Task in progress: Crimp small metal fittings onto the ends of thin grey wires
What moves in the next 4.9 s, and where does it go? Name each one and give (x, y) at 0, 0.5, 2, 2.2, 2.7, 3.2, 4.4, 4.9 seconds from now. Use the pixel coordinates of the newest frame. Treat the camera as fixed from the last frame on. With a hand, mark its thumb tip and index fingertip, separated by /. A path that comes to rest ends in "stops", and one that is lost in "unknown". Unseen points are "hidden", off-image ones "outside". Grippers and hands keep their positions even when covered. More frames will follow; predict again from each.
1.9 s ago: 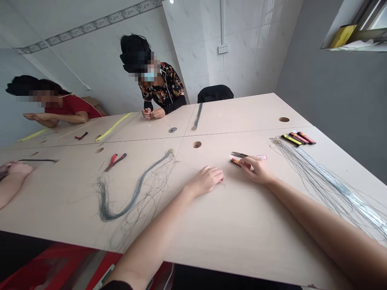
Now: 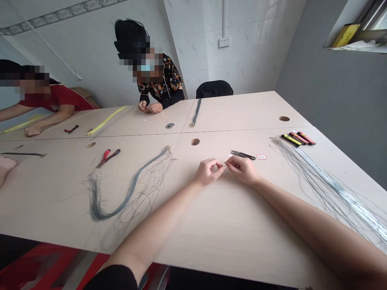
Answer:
red and black lighter: hidden hidden hidden hidden (237, 162) (238, 164) (233, 164) (231, 169)
thin grey wire with metal fitting: (223, 165) (223, 166) (221, 165) (222, 166) (221, 165) (215, 158) (218, 157) (218, 158)
left hand: (225, 168)/(221, 171) (224, 167)/(224, 170) (225, 165)/(222, 167) (225, 166)/(222, 170) (223, 164)/(217, 171) (218, 157)/(216, 164) (218, 157)/(219, 164) (219, 158)/(220, 165)
right hand: (228, 164)/(230, 169) (228, 166)/(229, 169) (228, 165)/(227, 168) (228, 166)/(227, 168) (240, 153)/(240, 157) (234, 164)/(240, 166) (234, 153)/(229, 173) (226, 160)/(233, 174)

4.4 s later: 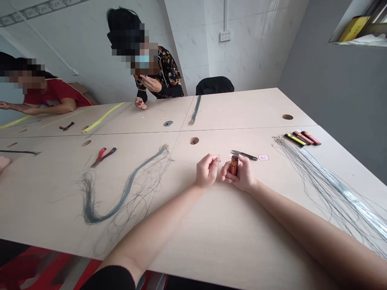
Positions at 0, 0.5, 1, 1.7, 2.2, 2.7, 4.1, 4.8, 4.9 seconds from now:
red and black lighter: (234, 166) (232, 170) (233, 170) (229, 164) (231, 167) (230, 166) (230, 166) (239, 156) (239, 157)
right hand: (236, 154)/(229, 175) (227, 161)/(234, 177) (227, 163)/(235, 176) (228, 155)/(228, 172) (227, 162)/(232, 175) (224, 164)/(233, 174) (225, 164)/(232, 174) (228, 157)/(227, 159) (227, 158)/(225, 159)

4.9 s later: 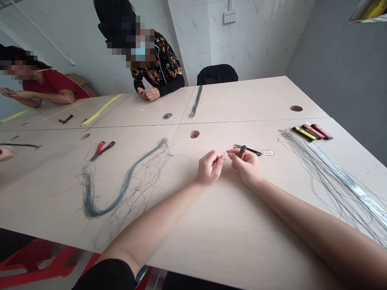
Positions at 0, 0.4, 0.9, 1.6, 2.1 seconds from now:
left hand: (224, 157)/(222, 164) (225, 157)/(223, 165) (224, 156)/(223, 164) (224, 154)/(223, 163) (218, 152)/(225, 155)

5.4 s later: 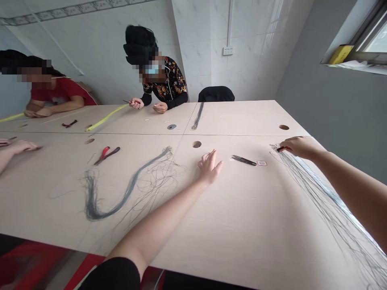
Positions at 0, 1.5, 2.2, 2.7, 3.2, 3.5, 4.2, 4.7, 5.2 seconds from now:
red and black lighter: (282, 148) (241, 167) (237, 169) stops
thin grey wire with metal fitting: hidden hidden (174, 164) (174, 164) (174, 166) (177, 166) (196, 167) (191, 165) (192, 166)
left hand: (220, 161)/(218, 150) (219, 170)/(219, 163) (166, 191)/(169, 179) (153, 170)/(154, 172) (175, 173)/(177, 171) (179, 173)/(179, 169) (210, 179)/(213, 174) (272, 251)/(274, 245) (190, 166)/(193, 166)
right hand: (284, 145)/(286, 150) (228, 171)/(241, 173) (225, 172)/(238, 175) stops

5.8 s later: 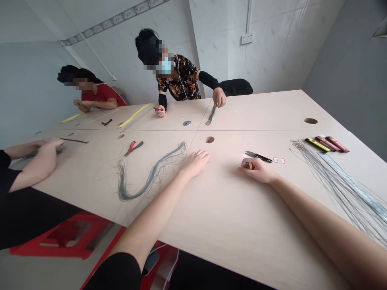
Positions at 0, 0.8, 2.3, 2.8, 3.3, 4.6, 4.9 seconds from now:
thin grey wire with metal fitting: (206, 160) (233, 164) (236, 166) (236, 165) (236, 166) (236, 169) (236, 170)
left hand: (206, 160)/(206, 163) (228, 168)/(232, 168) (235, 169)/(235, 169) (233, 168)/(235, 169) (233, 167)/(233, 169) (233, 170)/(233, 173) (233, 171)/(233, 173)
right hand: (237, 168)/(248, 172) (240, 160)/(243, 167) (240, 168)/(239, 171) (238, 167)/(240, 171) (241, 168)/(237, 169) (241, 174)/(238, 176) (243, 175)/(238, 177)

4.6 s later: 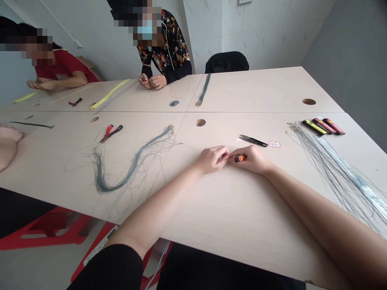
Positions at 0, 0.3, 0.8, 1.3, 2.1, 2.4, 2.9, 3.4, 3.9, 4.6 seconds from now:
left hand: (226, 157)/(226, 159) (226, 157)/(226, 160) (226, 158)/(226, 161) (227, 158)/(227, 161) (226, 157)/(227, 159) (227, 158)/(227, 160) (230, 165)/(228, 159) (229, 162)/(227, 161) stops

